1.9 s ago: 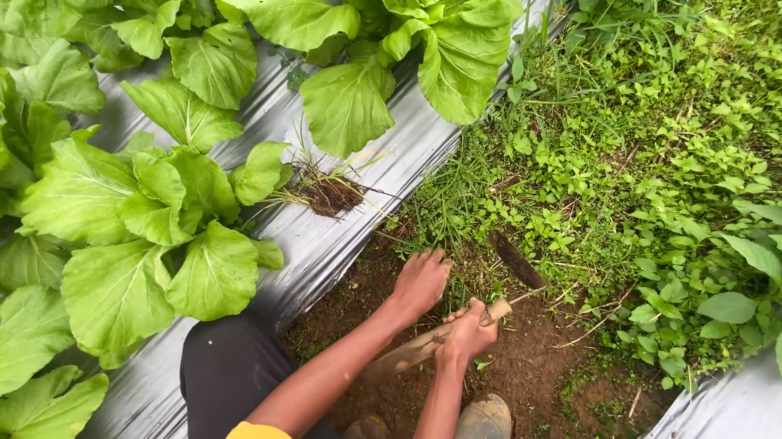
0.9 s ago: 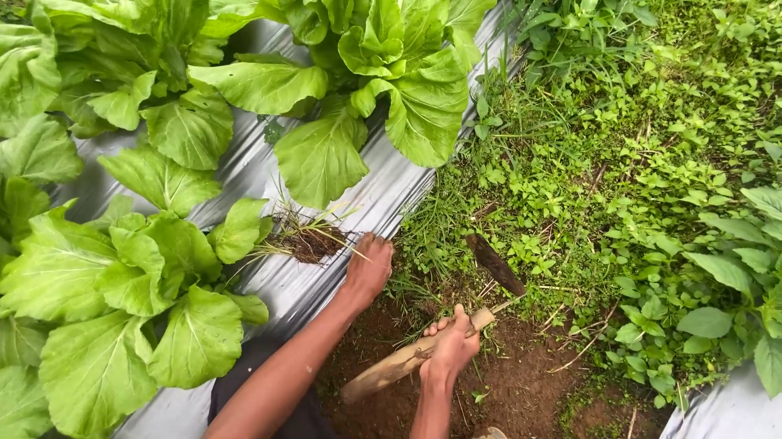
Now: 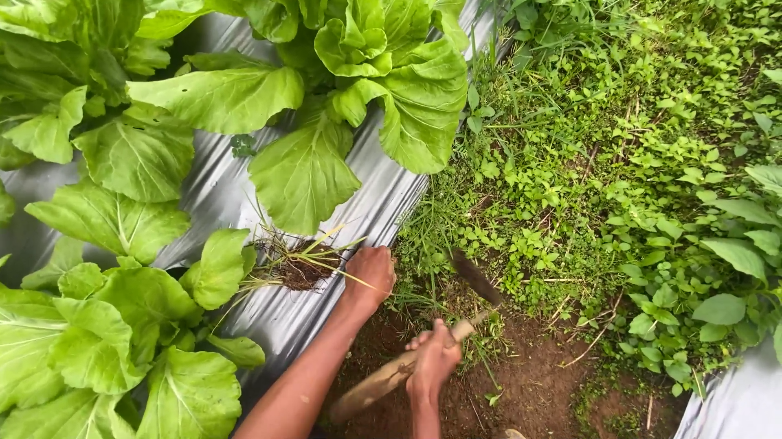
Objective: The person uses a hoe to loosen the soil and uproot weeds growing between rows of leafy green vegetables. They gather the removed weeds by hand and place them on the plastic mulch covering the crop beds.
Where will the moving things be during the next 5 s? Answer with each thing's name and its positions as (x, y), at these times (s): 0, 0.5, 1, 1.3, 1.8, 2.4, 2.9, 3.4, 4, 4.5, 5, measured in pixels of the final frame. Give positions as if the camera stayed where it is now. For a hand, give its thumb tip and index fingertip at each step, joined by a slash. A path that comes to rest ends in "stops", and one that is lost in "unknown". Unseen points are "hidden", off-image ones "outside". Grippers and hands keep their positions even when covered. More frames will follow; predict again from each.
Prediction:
small hoe with wooden handle: (435, 346) (426, 353) (447, 352) (446, 349) (427, 343) (429, 354) (415, 354) (433, 353) (409, 348) (440, 352) (459, 363)
left hand: (382, 268)/(384, 271) (382, 263)/(385, 259) (378, 262)/(383, 262) (380, 265)/(383, 272) (379, 264)/(383, 279) (383, 268)/(387, 279) (380, 273)/(382, 272) (380, 269)/(382, 274) (383, 269)/(384, 271) (388, 268)/(389, 271) (412, 296)/(416, 297)
right hand: (440, 322)/(435, 321) (423, 334)/(418, 340) (457, 324)/(451, 327) (454, 324)/(449, 320) (418, 328)/(415, 333) (429, 330)/(426, 333) (409, 334)/(405, 340) (427, 334)/(423, 341) (401, 333)/(397, 337) (438, 333)/(434, 336) (461, 339)/(458, 339)

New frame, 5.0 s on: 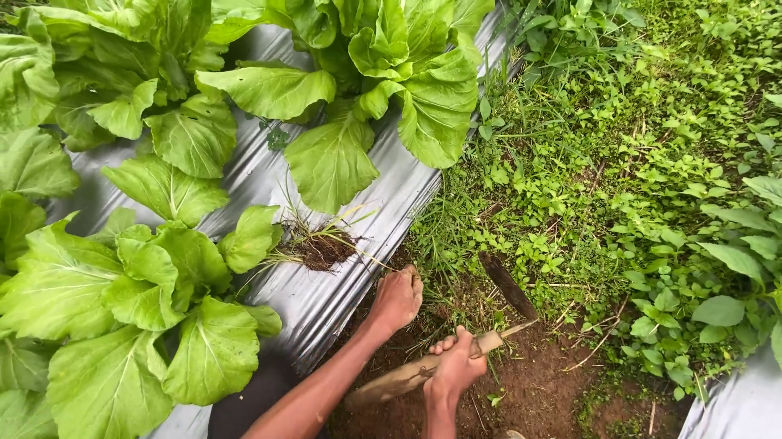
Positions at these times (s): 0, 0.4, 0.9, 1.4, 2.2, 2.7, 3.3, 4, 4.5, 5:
small hoe with wooden handle: (457, 352) (480, 359) (490, 374) (453, 370) (436, 358) (416, 350) (446, 348) (468, 367) (464, 367) (461, 365)
left hand: (416, 288)/(420, 289) (439, 307)/(446, 306) (427, 289)/(411, 262) (378, 290)/(392, 260) (387, 276)/(389, 272) (389, 287)/(387, 272) (389, 285)/(395, 286) (409, 311)/(411, 295) (400, 292)/(410, 286) (419, 334)/(427, 331)
right hand: (460, 330)/(458, 330) (476, 335)/(476, 342) (487, 347)/(491, 349) (446, 347)/(449, 350) (442, 328)/(438, 335) (407, 330)/(406, 337) (452, 317)/(441, 330) (474, 338)/(470, 349) (467, 340)/(462, 352) (465, 337)/(461, 348)

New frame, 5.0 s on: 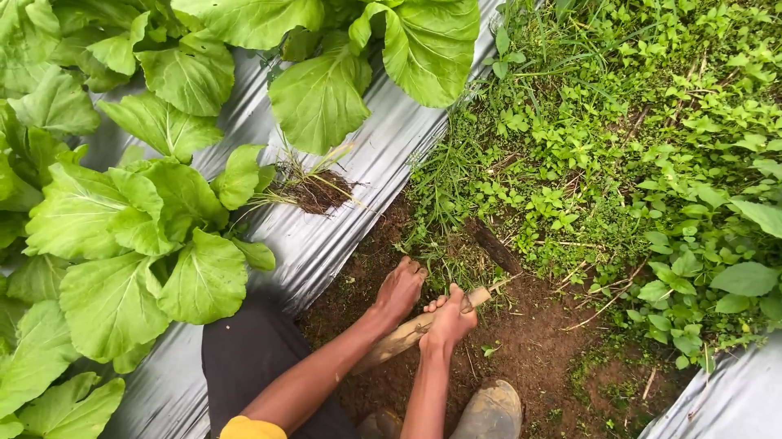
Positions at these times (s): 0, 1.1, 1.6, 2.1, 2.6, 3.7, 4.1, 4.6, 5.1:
small hoe with wooden handle: (447, 312) (453, 316) (429, 308) (437, 318) (440, 317) (436, 315) (438, 316) (454, 316) (457, 322)
left hand: (415, 282)/(423, 279) (409, 258)/(416, 254) (403, 264)/(412, 253) (408, 268)/(418, 257) (406, 277)/(414, 268) (406, 266)/(404, 264) (414, 271)/(413, 270) (425, 288)/(426, 286) (410, 252)/(412, 253)
right hand: (455, 286)/(449, 297) (459, 290)/(454, 301) (426, 289)/(423, 297) (430, 303)/(429, 312) (436, 298)/(431, 304) (437, 293)/(432, 298) (434, 296)/(432, 301) (457, 297)/(454, 304) (458, 297)/(455, 305)

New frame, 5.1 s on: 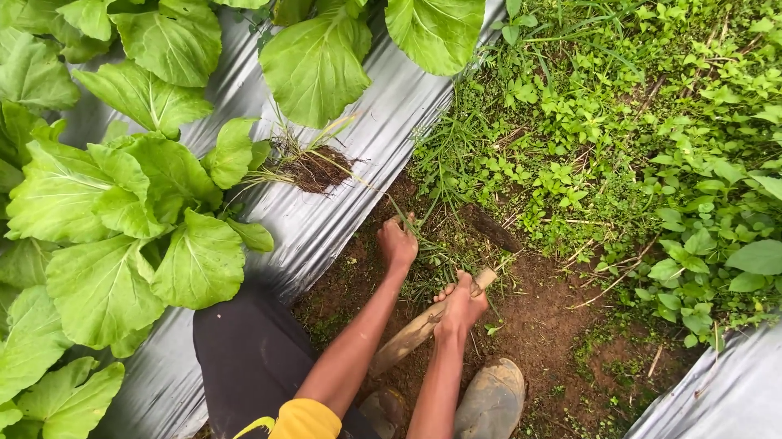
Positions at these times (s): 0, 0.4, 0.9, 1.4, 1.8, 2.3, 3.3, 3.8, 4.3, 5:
small hoe with wooden handle: (459, 299) (456, 294) (460, 297) (463, 298) (463, 311) (468, 319) (457, 318) (456, 317) (429, 313) (433, 318)
left hand: (410, 228)/(413, 230) (422, 263)/(420, 267) (407, 219)/(409, 230) (434, 245)/(432, 249) (409, 300)/(405, 295) (454, 242)/(454, 219) (434, 255)/(435, 245) (393, 250)/(398, 246) (405, 242)/(415, 236) (449, 243)/(446, 229)
right hand: (461, 273)/(457, 282) (459, 272)/(457, 280) (460, 272)/(460, 281) (467, 272)/(467, 282) (473, 291)/(466, 298) (481, 298)/(479, 298) (476, 302)/(465, 309) (473, 304)/(468, 311) (454, 300)/(443, 306) (453, 303)/(454, 313)

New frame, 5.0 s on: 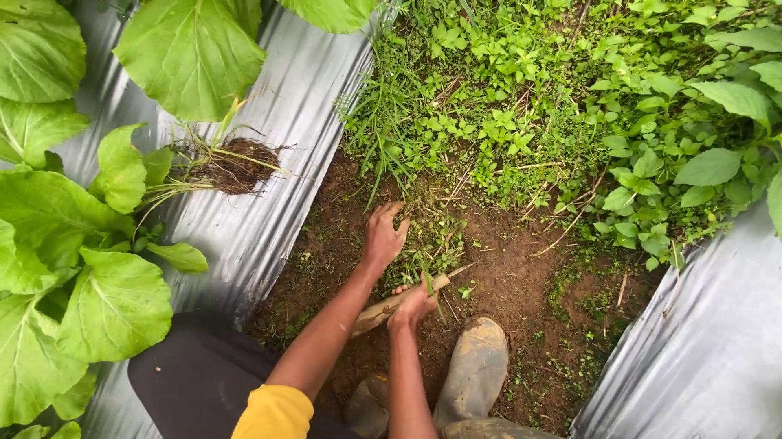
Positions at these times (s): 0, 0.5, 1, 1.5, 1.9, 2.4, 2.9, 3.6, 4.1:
small hoe with wooden handle: (409, 296) (406, 294) (411, 296) (409, 296) (408, 298) (428, 300) (424, 301) (431, 279) (435, 373)
bunch of uprooted weeds: (428, 244) (428, 244) (428, 244) (428, 244) (428, 244) (428, 244) (419, 248) (420, 220) (301, 123)
left hand: (406, 220)/(401, 206) (417, 216)/(420, 196) (416, 216)/(418, 209) (397, 233)/(394, 228) (397, 254)/(380, 233) (398, 240)/(374, 199) (417, 237)/(380, 218) (398, 212)/(376, 229) (292, 164)/(288, 241)
right hand: (426, 278)/(430, 286) (425, 282)/(423, 283) (425, 281)/(423, 283) (429, 285)/(425, 288) (421, 282)/(420, 287) (450, 291)/(453, 288) (431, 285)/(418, 290) (432, 268)/(419, 266) (438, 319)/(409, 288)

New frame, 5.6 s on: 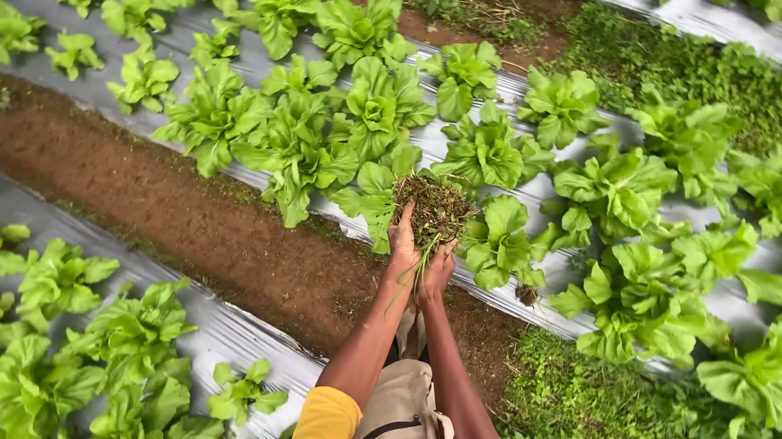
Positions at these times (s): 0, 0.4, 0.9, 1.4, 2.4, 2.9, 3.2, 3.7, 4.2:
small hoe with wooden handle: (434, 268) (386, 262) (310, 235) (193, 186) (15, 112) outside outside outside outside
bunch of uprooted weeds: (433, 207) (345, 215) (228, 200) (74, 141) outside outside outside outside outside
left hand: (414, 206)/(398, 217) (333, 218)/(328, 236) (219, 215)/(233, 247) (68, 152)/(104, 181) outside outside outside outside outside
right hand: (440, 248)/(433, 245) (381, 244)/(375, 245) (299, 226)/(302, 230) (181, 175)/(180, 181) (1, 115)/(10, 114) outside outside outside outside

